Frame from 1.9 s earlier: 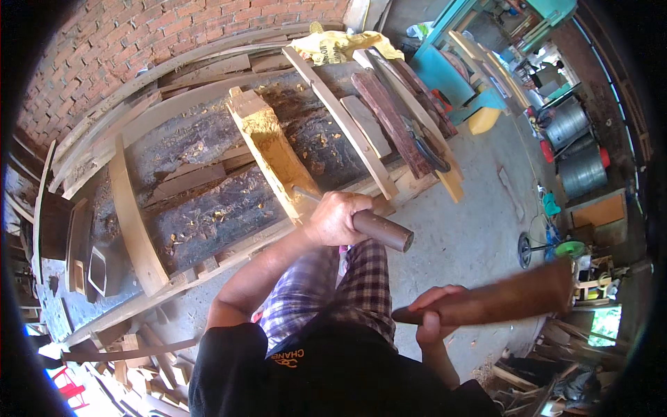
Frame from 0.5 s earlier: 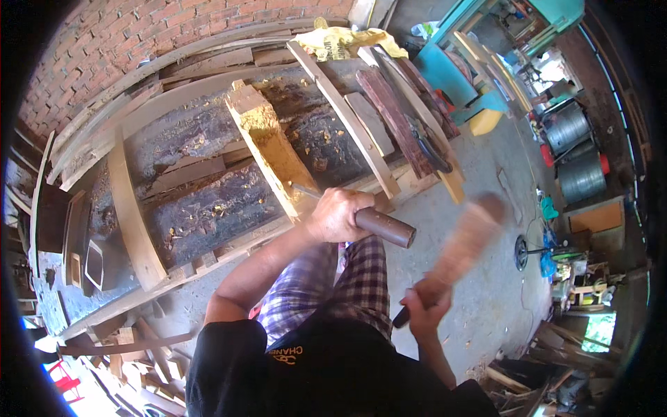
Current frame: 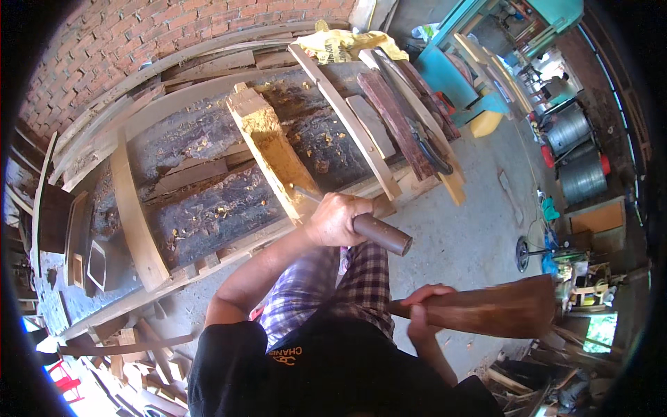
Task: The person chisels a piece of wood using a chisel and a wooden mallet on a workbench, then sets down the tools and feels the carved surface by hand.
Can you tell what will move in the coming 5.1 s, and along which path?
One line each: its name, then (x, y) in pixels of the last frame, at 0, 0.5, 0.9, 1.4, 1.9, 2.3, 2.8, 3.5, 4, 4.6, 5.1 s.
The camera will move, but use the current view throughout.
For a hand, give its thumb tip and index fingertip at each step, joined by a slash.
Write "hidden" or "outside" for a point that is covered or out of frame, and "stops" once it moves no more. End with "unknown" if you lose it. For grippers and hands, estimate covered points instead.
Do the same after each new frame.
chisel with round wooden handle: (360, 222) (353, 221) (351, 218) (345, 215) (348, 223) (336, 212) (353, 231) (361, 217) (366, 227) stops
club-shaped wooden mallet: (482, 311) (437, 261) (450, 254) (433, 255) (495, 287) (453, 244) (463, 249) (513, 300) (425, 274) (479, 323) (424, 265)
left hand: (370, 231)/(370, 217) (355, 230)/(362, 217) (364, 229)/(360, 215) (356, 229)/(350, 216) (359, 236)/(354, 220) (350, 229)/(340, 214) (378, 233)/(360, 222) (380, 223)/(365, 212) (386, 235)/(370, 224) (373, 241)/(372, 226) (372, 236)/(374, 222)
right hand: (397, 303)/(418, 284) (399, 298)/(419, 282) (413, 292)/(435, 268) (396, 302)/(417, 278) (417, 316)/(436, 292) (407, 305)/(425, 275) (417, 297)/(439, 265) (434, 315)/(460, 277) (392, 304)/(404, 292) (420, 318)/(425, 313) (396, 297)/(406, 291)

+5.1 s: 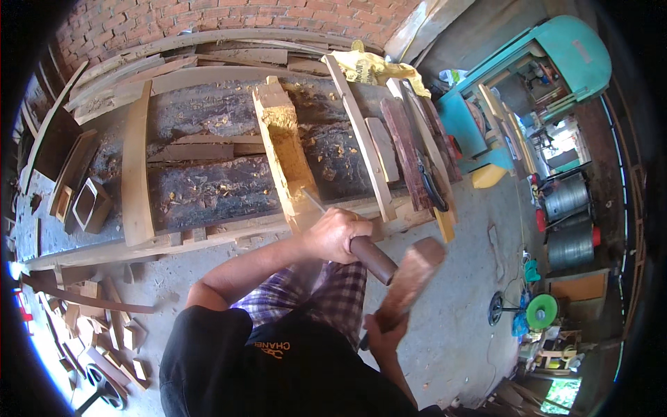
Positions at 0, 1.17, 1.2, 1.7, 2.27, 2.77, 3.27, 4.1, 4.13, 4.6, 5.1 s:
chisel with round wooden handle: (354, 243) (344, 236) (343, 235) (338, 224) (338, 241) (345, 244) (336, 233) (350, 233) (350, 231) (347, 241) (348, 233)
club-shaped wooden mallet: (404, 289) (429, 286) (428, 284) (433, 274) (434, 342) (412, 286) (465, 333) (457, 304) (464, 306) (467, 327) (413, 294)
left hand: (361, 249)/(366, 235) (356, 249)/(354, 232) (357, 249)/(354, 231) (354, 242)/(349, 225) (357, 251)/(348, 238) (353, 254)/(350, 240) (344, 240)/(344, 228) (357, 244)/(355, 231) (357, 244)/(356, 230) (354, 249)/(350, 238) (360, 245)/(355, 232)
right hand: (371, 314)/(381, 311) (379, 318)/(403, 295) (379, 317)/(403, 294) (383, 320)/(398, 300) (367, 331)/(381, 312) (370, 322)/(392, 305) (384, 332)/(399, 312) (398, 324)/(423, 301) (399, 326)/(423, 303) (388, 335)/(393, 327) (368, 318)/(378, 310)

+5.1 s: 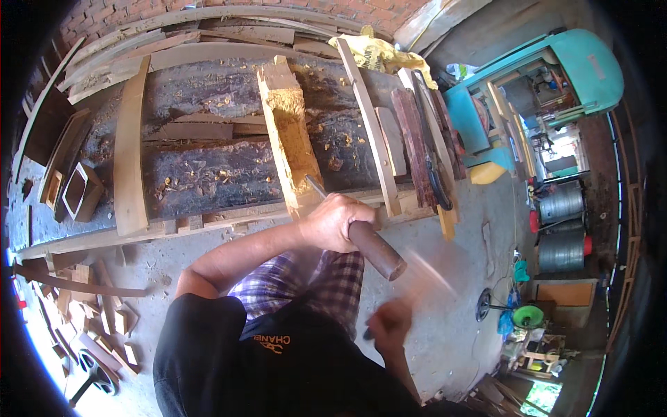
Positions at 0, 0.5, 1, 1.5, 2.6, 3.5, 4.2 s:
chisel with round wooden handle: (356, 229) (357, 233) (353, 234) (341, 230) (255, 145) (232, 145) (203, 163)
club-shaped wooden mallet: (415, 294) (442, 282) (459, 335) (407, 278) (367, 185) (403, 154) (403, 154)
yellow carved wood block: (291, 139) (291, 139) (291, 139) (291, 139) (291, 139) (291, 139) (304, 144)
left hand: (367, 242)/(364, 229) (363, 243)/(363, 230) (358, 245)/(360, 233) (359, 234)/(353, 224) (272, 148)/(261, 138) (252, 148)/(233, 148) (225, 163)/(213, 161)
right hand: (369, 315)/(378, 307) (391, 312)/(403, 301) (388, 325)/(403, 313) (376, 301)/(389, 294) (354, 211)/(366, 203) (277, 217)/(327, 180) (299, 215)/(322, 195)

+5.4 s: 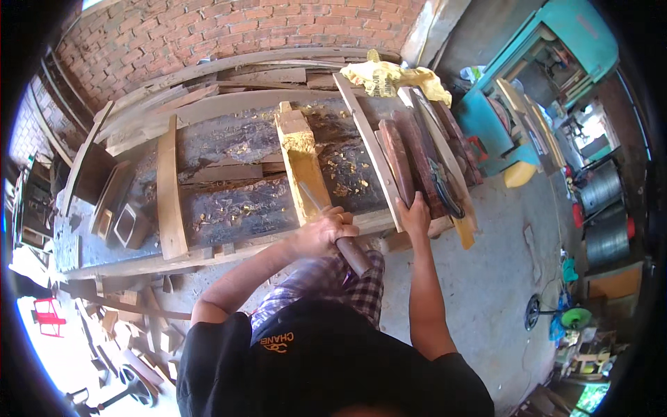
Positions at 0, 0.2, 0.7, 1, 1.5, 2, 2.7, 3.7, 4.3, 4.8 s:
chisel with round wooden handle: (337, 236) (335, 239) (328, 232) (328, 231) (307, 215) (320, 231) stops
club-shaped wooden mallet: (398, 167) (410, 169) (368, 259) (383, 308) (352, 251) (397, 286) (401, 305) (363, 264) (395, 311) (404, 317)
left hand: (342, 247)/(352, 237) (339, 248)/(347, 238) (334, 241)/(337, 228) (328, 236)/(335, 228) (318, 227)/(324, 218) (326, 237)/(332, 228) (327, 239)/(330, 227) (323, 241)/(330, 233) (320, 242)/(333, 234) (320, 236)/(328, 226)
right hand: (399, 200)/(418, 191) (403, 215)/(417, 208) (359, 284)/(373, 274) (356, 295)/(371, 285) (349, 282)/(362, 275) (362, 295)/(377, 290) (364, 300)/(376, 295) (353, 297)/(363, 289) (359, 300)/(374, 288) (359, 303)/(373, 304)

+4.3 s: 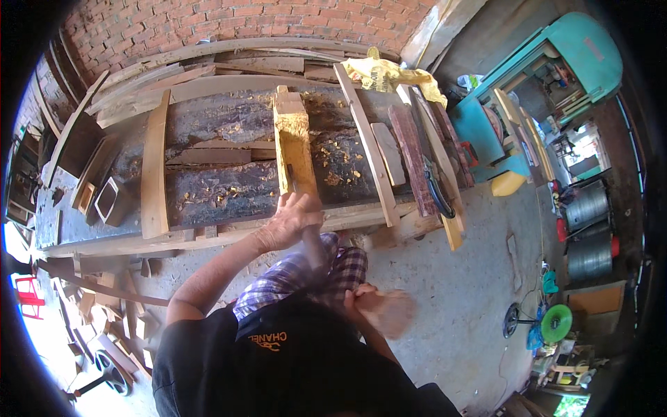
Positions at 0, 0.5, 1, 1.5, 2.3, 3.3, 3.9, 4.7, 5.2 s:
chisel with round wooden handle: (307, 226) (308, 224) (305, 218) (301, 225) (301, 223) (298, 217) (302, 222) (302, 215) (304, 208)
club-shaped wooden mallet: (379, 309) (390, 314) (341, 260) (365, 275) (389, 306) (364, 266) (365, 279) (373, 283) (375, 263)
left hand: (308, 231)/(322, 223) (308, 224)/(318, 215) (308, 225)/(315, 218) (303, 226)/(314, 214) (302, 227)/(310, 216) (303, 220)/(306, 211) (308, 226)/(313, 216) (308, 223)/(311, 211) (308, 217)/(312, 206)
right hand: (342, 296)/(358, 284) (344, 298)/(358, 299) (327, 290)/(344, 277) (338, 308)/(353, 286) (340, 318)/(349, 302) (338, 294)/(355, 277) (335, 310)/(352, 287) (339, 314)/(355, 292) (341, 299)/(354, 281)

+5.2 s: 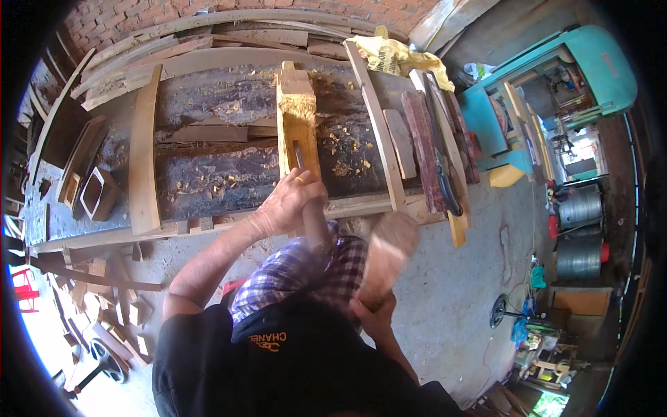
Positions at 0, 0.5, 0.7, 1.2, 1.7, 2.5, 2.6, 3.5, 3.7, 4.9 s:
chisel with round wooden handle: (312, 204) (325, 226) (323, 221) (327, 228) (326, 213) (318, 225) (316, 225) (315, 110) (313, 107) (305, 98)
club-shaped wooden mallet: (382, 264) (412, 325) (365, 275) (373, 317) (388, 312) (329, 291) (321, 297) (413, 181) (445, 139) (407, 203)
left hand: (315, 213)/(321, 202) (339, 244)/(335, 227) (342, 237)/(333, 224) (344, 241)/(339, 227) (345, 226)/(334, 212) (330, 243)/(330, 228) (329, 244)/(328, 230) (346, 109)/(332, 115) (342, 106)/(328, 111) (313, 85)/(309, 87)
right hand: (347, 301)/(360, 280) (355, 321)/(359, 310) (343, 305)/(359, 286) (339, 315)/(355, 295) (338, 308)/(353, 291) (330, 305)/(346, 291) (329, 309)/(346, 292) (389, 252)/(403, 227) (391, 215)/(422, 188) (408, 236)/(412, 226)

